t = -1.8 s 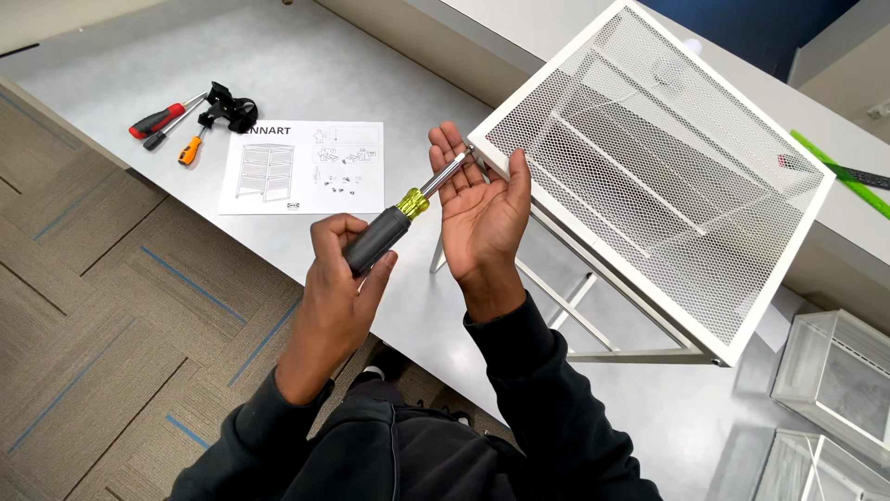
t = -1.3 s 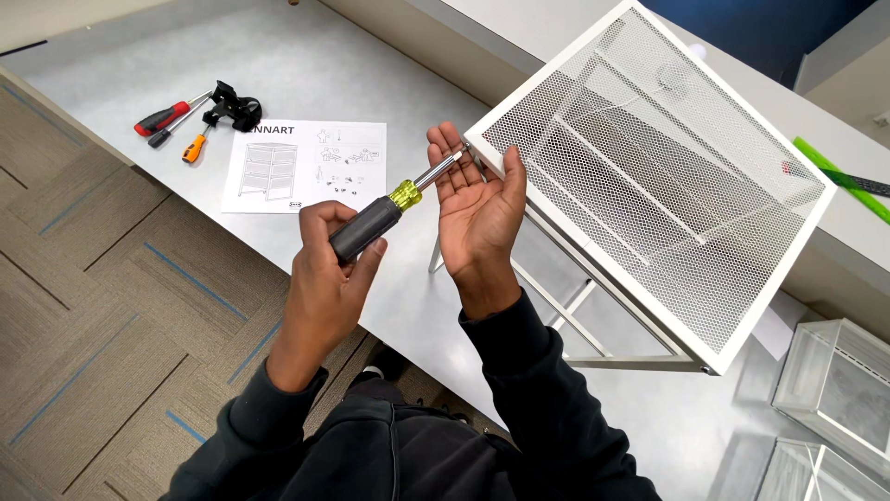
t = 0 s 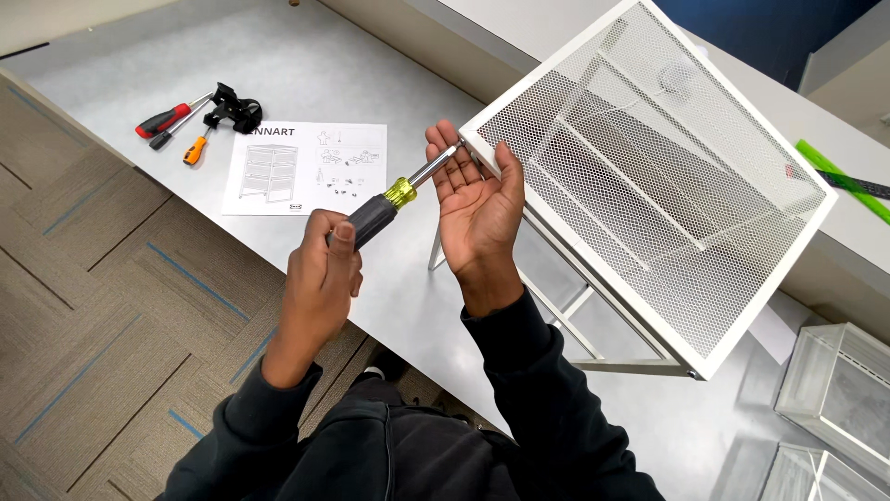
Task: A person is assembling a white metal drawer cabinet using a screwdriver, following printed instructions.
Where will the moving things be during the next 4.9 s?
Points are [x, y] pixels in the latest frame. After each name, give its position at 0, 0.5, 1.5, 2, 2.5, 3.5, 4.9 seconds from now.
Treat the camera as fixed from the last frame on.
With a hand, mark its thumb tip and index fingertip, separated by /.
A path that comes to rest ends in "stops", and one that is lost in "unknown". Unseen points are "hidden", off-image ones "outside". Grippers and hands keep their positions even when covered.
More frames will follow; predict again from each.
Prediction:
left hand: [343, 224]/[353, 231] [376, 252]/[339, 215] [380, 237]/[353, 218] [379, 243]/[338, 207] [370, 245]/[344, 213] [370, 224]/[358, 220] [389, 251]/[360, 218]
right hand: [499, 146]/[463, 137] [501, 144]/[463, 133] [466, 157]/[453, 139] stops

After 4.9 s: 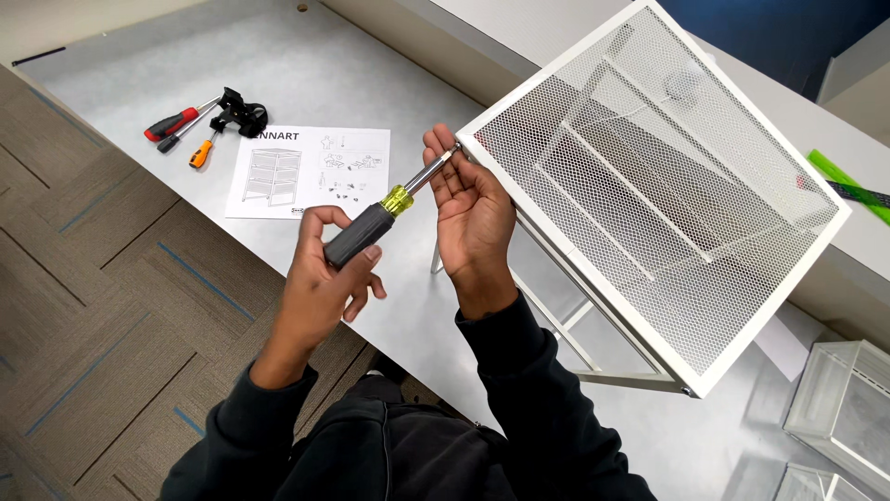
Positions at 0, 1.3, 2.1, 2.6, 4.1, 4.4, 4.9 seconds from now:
left hand: [375, 257]/[348, 223] [352, 229]/[361, 221] [379, 245]/[352, 214] [350, 220]/[359, 237] [368, 236]/[352, 203] [377, 239]/[350, 194] [347, 205]/[353, 199]

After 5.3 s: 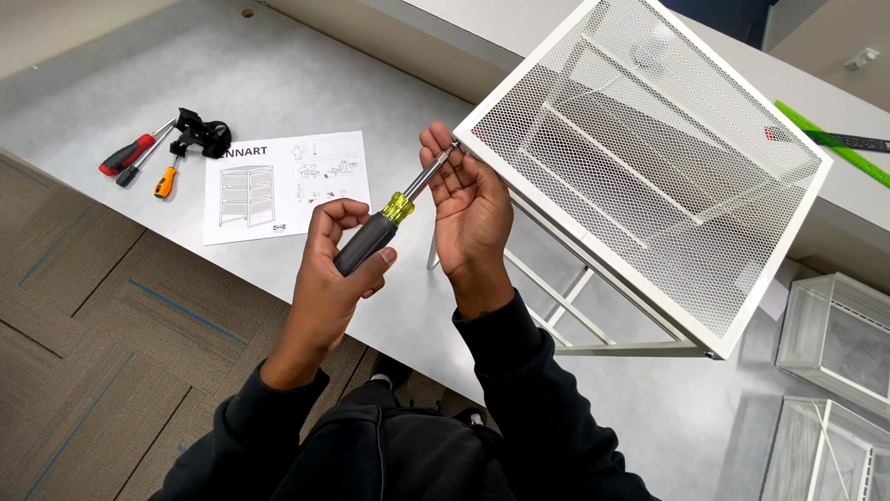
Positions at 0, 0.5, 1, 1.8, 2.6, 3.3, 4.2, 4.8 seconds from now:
black and yellow-green screwdriver: [389, 217] [392, 222] [391, 227] [390, 240] [358, 263] [293, 311] [326, 278] [425, 308]
left hand: [390, 246]/[363, 213] [386, 243]/[376, 220] [384, 246]/[373, 223] [383, 258]/[372, 237] [347, 278]/[341, 265] [285, 323]/[283, 315] [317, 287]/[318, 279] [413, 313]/[419, 298]
right hand: [465, 162]/[452, 140] [466, 162]/[453, 140] [466, 159]/[454, 138] [475, 166]/[463, 146] [447, 229]/[438, 211] [364, 253]/[359, 253] [388, 305]/[390, 299] [492, 346]/[490, 344]

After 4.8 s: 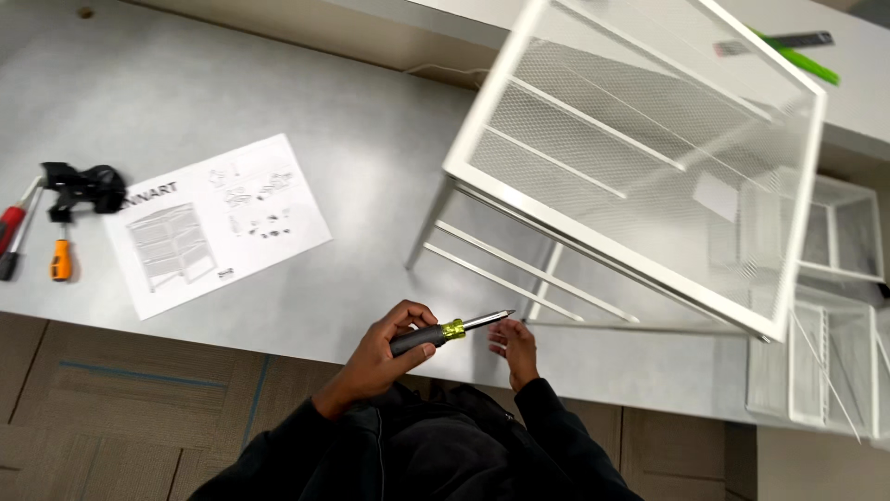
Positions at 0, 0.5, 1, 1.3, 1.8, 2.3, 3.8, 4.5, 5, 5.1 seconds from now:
black and yellow-green screwdriver: [445, 333] [535, 380] [506, 388] [462, 394] [454, 398] [464, 387] [468, 380] [470, 383] [454, 372] [457, 377]
white metal cabinet frame with mesh top: [619, 174] [566, 169] [529, 146] [522, 138] [544, 158] [603, 196] stops
left hand: [435, 344]/[434, 323] [526, 395]/[520, 369] [501, 414]/[489, 383] [457, 424]/[434, 391] [448, 428]/[416, 407] [459, 412]/[434, 399] [460, 402]/[439, 394] [466, 412]/[445, 384] [427, 412]/[393, 400] [429, 424]/[403, 382]
right hand: [499, 327]/[495, 325] [583, 314]/[576, 306] [520, 302]/[506, 302] [478, 323]/[475, 306] [498, 323]/[499, 299] [587, 330]/[553, 291] [618, 310]/[562, 292] stops

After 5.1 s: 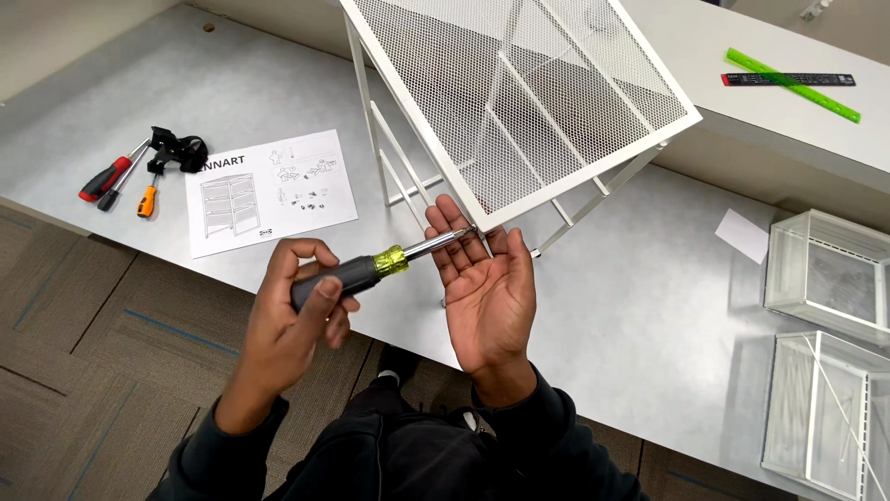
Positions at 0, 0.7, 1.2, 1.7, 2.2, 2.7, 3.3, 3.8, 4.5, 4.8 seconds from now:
black and yellow-green screwdriver: [377, 266] [369, 263] [367, 271] [363, 264] stops
left hand: [342, 290]/[334, 263] [336, 291]/[317, 260] [348, 300]/[313, 254] [313, 281]/[307, 258] [333, 294]/[308, 260] [332, 293]/[306, 256] [342, 291]/[306, 250] [330, 289]/[302, 258] [323, 281]/[301, 259] [330, 289]/[304, 259]
right hand: [518, 232]/[474, 211] [507, 232]/[467, 213] [499, 232]/[463, 214] stops

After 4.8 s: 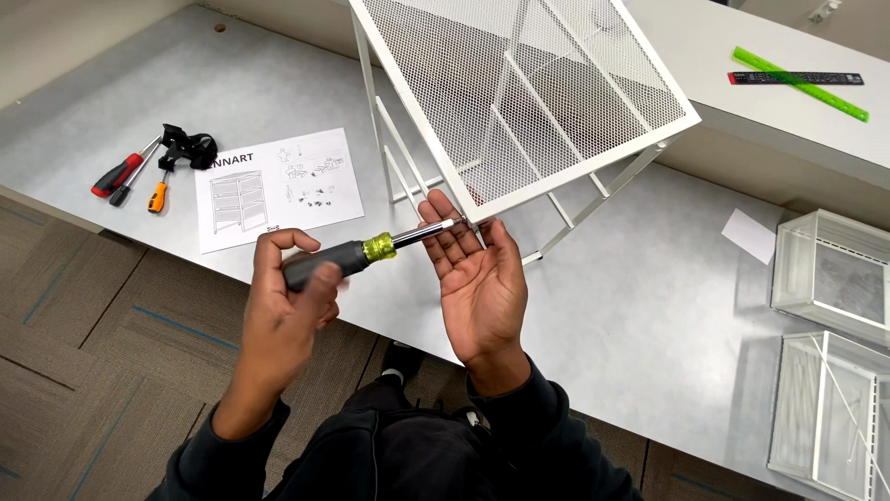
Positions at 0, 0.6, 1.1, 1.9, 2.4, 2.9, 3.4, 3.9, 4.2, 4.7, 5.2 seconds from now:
left hand: [337, 277]/[312, 248] [335, 272]/[312, 252] [349, 291]/[309, 248] [327, 269]/[327, 238] [342, 277]/[327, 248] [348, 284]/[322, 246] [351, 290]/[318, 243] [355, 280]/[333, 243] [355, 285]/[334, 244] [340, 272]/[335, 249] [360, 287]/[329, 241]
right hand: [499, 224]/[467, 210] [498, 224]/[466, 209] [502, 225]/[468, 209] [500, 224]/[468, 209] [502, 225]/[470, 210] [501, 227]/[470, 210] [502, 226]/[471, 210] [502, 224]/[473, 207] [466, 232]/[461, 198] [481, 223]/[468, 206] [484, 221]/[469, 200]

